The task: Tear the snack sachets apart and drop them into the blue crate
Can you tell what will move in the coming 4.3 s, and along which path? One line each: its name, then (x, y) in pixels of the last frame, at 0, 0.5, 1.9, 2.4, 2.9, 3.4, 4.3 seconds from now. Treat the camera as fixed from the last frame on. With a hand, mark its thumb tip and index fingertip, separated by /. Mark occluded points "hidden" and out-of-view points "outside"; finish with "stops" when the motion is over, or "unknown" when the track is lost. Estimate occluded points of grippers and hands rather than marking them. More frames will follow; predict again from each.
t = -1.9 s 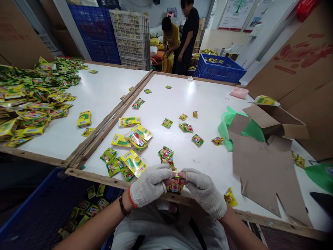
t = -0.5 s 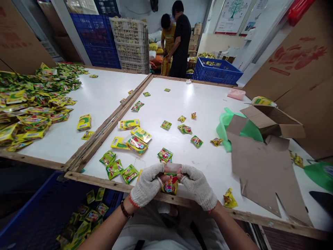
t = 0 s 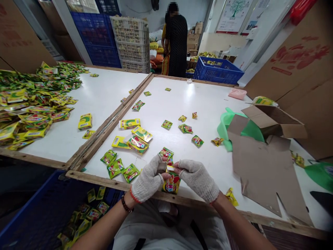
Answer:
yellow snack packet: (121, 142) (121, 142) (172, 167) (172, 169) stops
left hand: (168, 175)/(166, 160) (169, 174)/(171, 174) (168, 174)/(169, 159) (170, 173)/(170, 160) (170, 168)/(171, 169) (170, 173)/(171, 172) (170, 175)/(168, 167)
right hand: (176, 168)/(171, 167) (181, 179)/(170, 174) (179, 169)/(180, 164) (180, 167)/(175, 163) (178, 169)/(173, 169) (179, 174)/(173, 171) (177, 174)/(174, 168)

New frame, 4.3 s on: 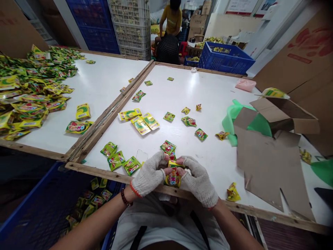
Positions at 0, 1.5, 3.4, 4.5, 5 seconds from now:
yellow snack packet: (140, 126) (140, 126) (140, 126) (174, 155) (175, 163)
left hand: (172, 170)/(171, 161) (128, 171)/(131, 166) (172, 171)/(171, 175) (174, 165)/(175, 150) (171, 166)/(170, 167)
right hand: (180, 169)/(177, 163) (155, 152)/(144, 141) (180, 173)/(173, 168) (182, 163)/(186, 157) (182, 164)/(178, 163)

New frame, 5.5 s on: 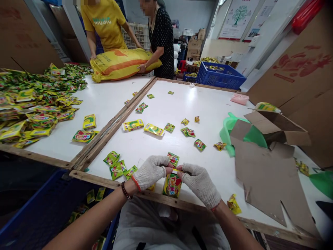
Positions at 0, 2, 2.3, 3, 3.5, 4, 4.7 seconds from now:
yellow snack packet: (154, 130) (173, 174) (178, 175) (177, 176) (175, 180) hidden hidden
yellow snack packet: (133, 126) (133, 126) (133, 126) (133, 126) (133, 126) (136, 126) (173, 146)
left hand: (173, 170)/(173, 171) (174, 177)/(179, 174) (174, 178)/(173, 162) (176, 175)/(172, 178) (170, 188)/(170, 191) (135, 129)/(136, 126) (182, 153)/(179, 137)
right hand: (179, 171)/(174, 168) (182, 185)/(181, 173) (185, 175)/(182, 178) (183, 177)/(177, 174) (186, 189)/(176, 179) unknown

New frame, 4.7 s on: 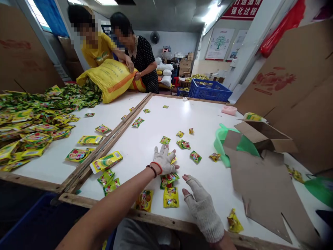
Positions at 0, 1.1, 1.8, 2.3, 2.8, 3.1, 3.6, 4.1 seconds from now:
yellow snack packet: (170, 160) (176, 188) (176, 191) (177, 194) (177, 194) (177, 195) (174, 193) hidden
yellow snack packet: (106, 162) (106, 162) (106, 162) (106, 162) (106, 162) (106, 162) (106, 162) (123, 159)
left hand: (179, 167)/(175, 150) (173, 195)/(169, 178) (172, 189)/(171, 183) (174, 198)/(174, 202) (174, 198)/(170, 204) (170, 203)/(172, 209) (169, 195)/(172, 186) (124, 168)/(124, 161)
right hand: (187, 189)/(183, 176) (184, 200)/(184, 186) (184, 195)/(176, 189) (184, 198)/(175, 192) (183, 202)/(176, 195) (186, 205)/(177, 196) (183, 197)/(178, 186) (154, 220)/(145, 201)

